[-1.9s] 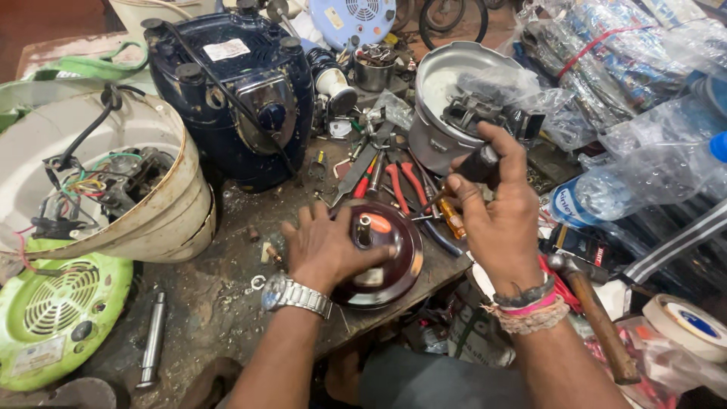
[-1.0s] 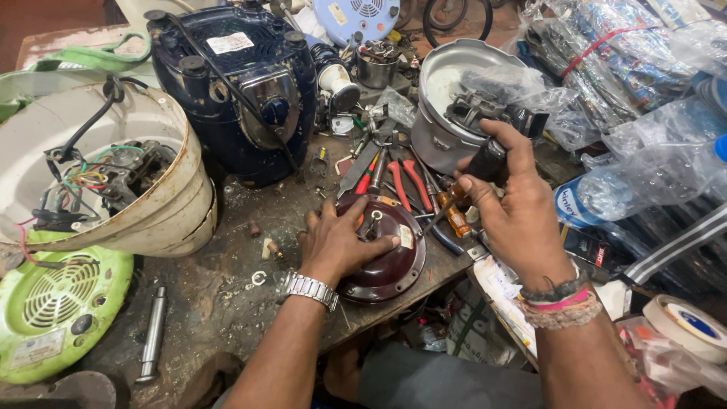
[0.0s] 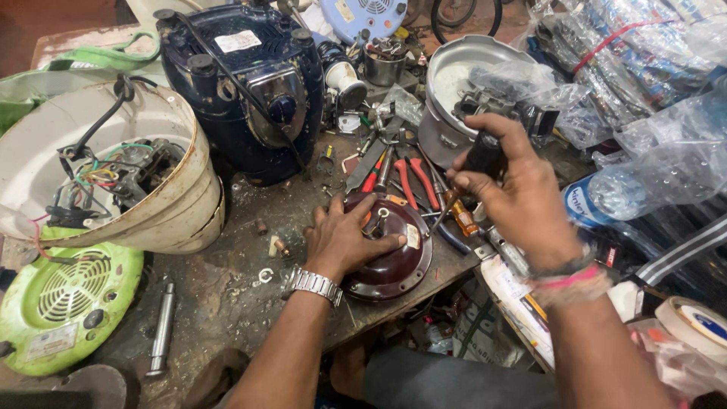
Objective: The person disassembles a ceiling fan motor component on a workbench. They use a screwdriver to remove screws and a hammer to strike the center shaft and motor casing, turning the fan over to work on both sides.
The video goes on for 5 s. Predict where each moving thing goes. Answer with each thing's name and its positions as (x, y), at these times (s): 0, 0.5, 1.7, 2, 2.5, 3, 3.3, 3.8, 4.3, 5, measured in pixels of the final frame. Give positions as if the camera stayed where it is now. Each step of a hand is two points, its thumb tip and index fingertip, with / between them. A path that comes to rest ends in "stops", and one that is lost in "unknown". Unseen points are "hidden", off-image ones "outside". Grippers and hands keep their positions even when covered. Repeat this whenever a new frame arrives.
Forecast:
maroon ceiling fan motor: (379, 247) (379, 248) (381, 249) (382, 249) (383, 249) (382, 249) (377, 249) (377, 252) (395, 246) (393, 253)
black-handled screwdriver: (469, 173) (480, 176) (470, 175) (470, 176) (476, 168) (493, 176) (479, 181) (430, 219) stops
left hand: (403, 247)/(374, 196) (403, 247)/(373, 197) (402, 248)/(375, 197) (402, 248)/(377, 198) (403, 247)/(376, 197) (404, 248)/(376, 197) (393, 188)/(395, 199) (394, 176)/(394, 215) (307, 151)/(346, 203) (247, 176)/(319, 193)
right hand: (457, 173)/(469, 119) (473, 175)/(481, 132) (467, 183)/(464, 131) (460, 179)/(462, 128) (468, 174)/(466, 118) (484, 167)/(516, 117) (473, 188)/(507, 168) (433, 250)/(445, 250) (431, 221)/(445, 229) (416, 301)/(433, 185)

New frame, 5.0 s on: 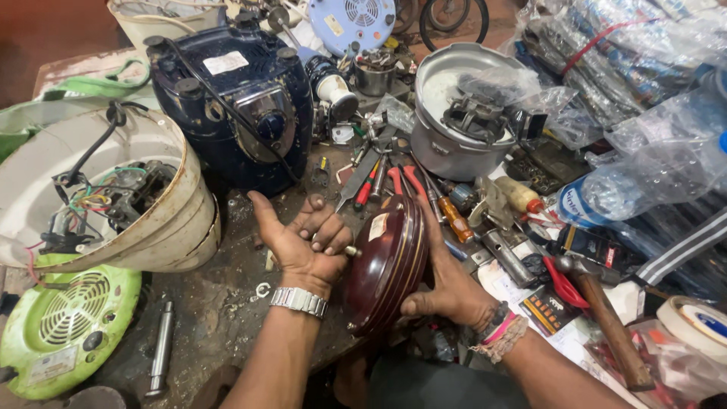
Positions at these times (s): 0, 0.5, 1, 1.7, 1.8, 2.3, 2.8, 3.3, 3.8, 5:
maroon ceiling fan motor: (386, 264) (399, 271) (407, 262) (370, 265) (369, 263) (367, 263) (369, 260) (378, 260) stops
wooden-handled ball-peen hammer: (602, 316) (602, 316) (602, 316) (602, 316) (602, 316) (602, 316) (592, 284) (479, 244) (393, 255) (380, 245)
left hand: (242, 194)/(312, 207) (271, 201)/(325, 220) (379, 220)/(375, 223) (362, 254)/(353, 246) (350, 256)/(346, 244) (358, 263)/(349, 239) (372, 286)/(331, 221) (370, 287)/(349, 213) (376, 289)/(352, 212) (395, 291)/(357, 212)
right hand: (408, 311)/(423, 194) (446, 204)/(403, 228) (423, 234)/(422, 203) (445, 245)/(443, 233) (474, 234)/(471, 221) (566, 270)/(572, 250) (585, 282)/(609, 257) (482, 258)/(488, 224) (404, 257)/(400, 219) (433, 249)/(436, 202)

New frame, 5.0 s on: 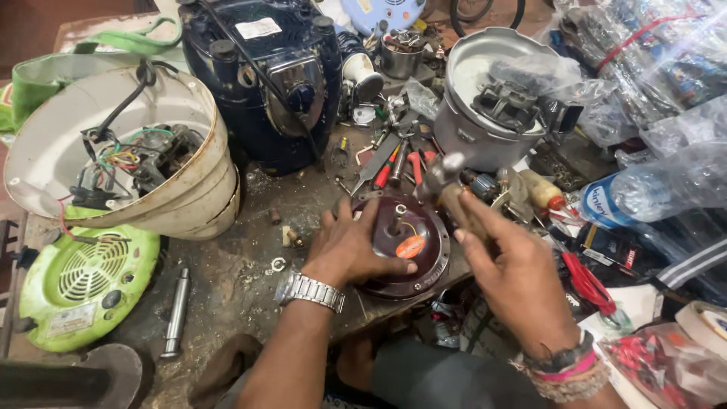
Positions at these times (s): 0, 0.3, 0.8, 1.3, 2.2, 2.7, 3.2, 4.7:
maroon ceiling fan motor: (399, 247) (396, 251) (400, 245) (393, 248) (393, 255) (393, 251) (395, 248) (413, 258)
wooden-handled ball-peen hammer: (463, 214) (446, 235) (464, 232) (487, 235) (447, 247) (484, 238) (589, 280) (609, 298)
left hand: (410, 276)/(375, 195) (403, 285)/(372, 197) (410, 275)/(369, 204) (414, 210)/(401, 206) (384, 208)/(380, 203) (376, 203)/(372, 198) (378, 182)/(379, 199) (273, 151)/(338, 184)
right hand: (458, 235)/(466, 187) (434, 249)/(433, 210) (461, 246)/(470, 207) (485, 253)/(492, 219) (442, 260)/(442, 223) (484, 258)/(501, 210) (586, 290)/(581, 262) (451, 245)/(396, 252)

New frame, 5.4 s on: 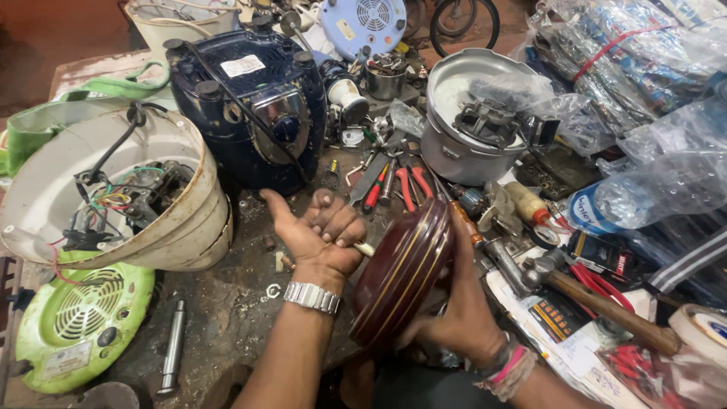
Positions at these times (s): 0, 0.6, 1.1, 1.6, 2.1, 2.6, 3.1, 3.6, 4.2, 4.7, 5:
maroon ceiling fan motor: (403, 273) (392, 271) (382, 274) (390, 269) (392, 268) (381, 241) (384, 247) (392, 266) (387, 261) (431, 254) (441, 260)
wooden-handled ball-peen hammer: (595, 299) (595, 299) (595, 299) (577, 288) (564, 251) (502, 239) (534, 231) (587, 282) (615, 309) stops
left hand: (255, 189)/(318, 205) (231, 179)/(313, 198) (315, 175)/(364, 210) (402, 204)/(410, 208) (410, 248)/(368, 209) (365, 206)/(355, 194) (365, 211)/(355, 201) (407, 243)/(368, 211) (346, 239)/(333, 245) (408, 307)/(372, 186) (431, 329)/(380, 208)
right hand: (424, 305)/(447, 218) (423, 287)/(414, 315) (476, 269)/(487, 264) (572, 308)/(583, 273) (549, 261)/(565, 228) (493, 246)/(495, 216) (516, 238)/(521, 202) (587, 303)/(581, 267) (426, 207)/(399, 208) (523, 170)/(512, 202) (523, 148)/(538, 196)

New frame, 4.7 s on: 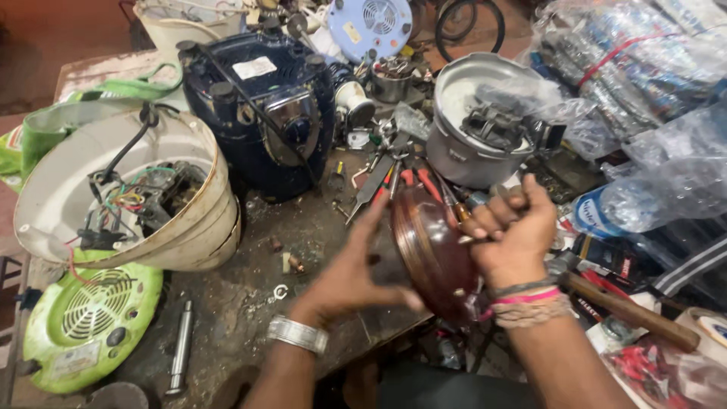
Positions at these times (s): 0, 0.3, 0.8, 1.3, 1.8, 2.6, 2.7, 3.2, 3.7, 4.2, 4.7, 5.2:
maroon ceiling fan motor: (437, 258) (449, 263) (466, 264) (430, 303) (450, 269) (499, 262) (496, 263) (416, 286) (389, 288) (398, 282) (419, 314) (389, 284)
left hand: (416, 309)/(380, 189) (442, 331)/(388, 212) (503, 361)/(402, 205) (338, 221)/(356, 236) (397, 236)/(427, 227) (446, 263)/(422, 219) (446, 259)/(424, 220) (381, 221)/(405, 231) (357, 232)/(357, 229) (384, 208)/(417, 227) (424, 221)/(437, 271) (412, 204)/(417, 241)
right hand: (530, 176)/(518, 207) (531, 155)/(546, 202) (558, 156)/(575, 202) (484, 196)/(497, 235) (518, 201)/(520, 213) (529, 223)/(530, 237) (529, 223)/(530, 237) (485, 203)/(479, 236) (398, 223)/(395, 254) (441, 285)/(446, 303) (433, 247)/(436, 262) (449, 334)/(453, 335)

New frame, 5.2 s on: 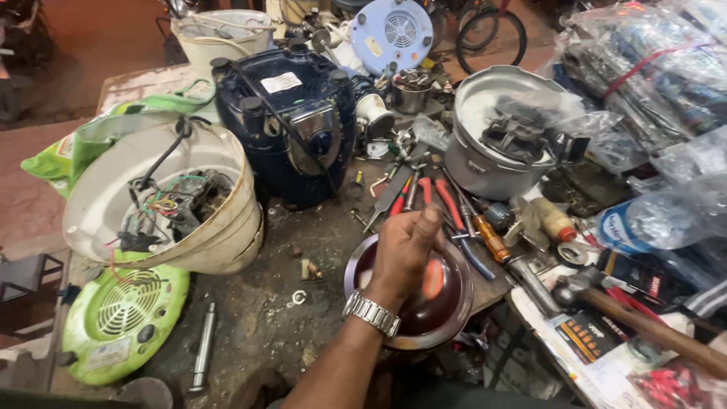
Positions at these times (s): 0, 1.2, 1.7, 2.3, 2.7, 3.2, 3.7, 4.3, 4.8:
black-handled screwdriver: (454, 231) (454, 231) (454, 231) (454, 231) (454, 231) (465, 226) (556, 227) (532, 221) (520, 198)
left hand: (433, 211)/(437, 248) (400, 206)/(420, 241) (420, 210)/(433, 245) (425, 222)/(432, 253) (423, 233)/(433, 232) (431, 276)/(392, 228) (436, 265)/(397, 229) stops
right hand: (467, 342)/(472, 344) (448, 261)/(444, 268) (431, 295)/(437, 288) (449, 388)/(449, 369) (480, 247)/(483, 227) (475, 253)/(449, 231) (621, 181)/(592, 188) (559, 174)/(552, 171) (506, 207)/(505, 153)

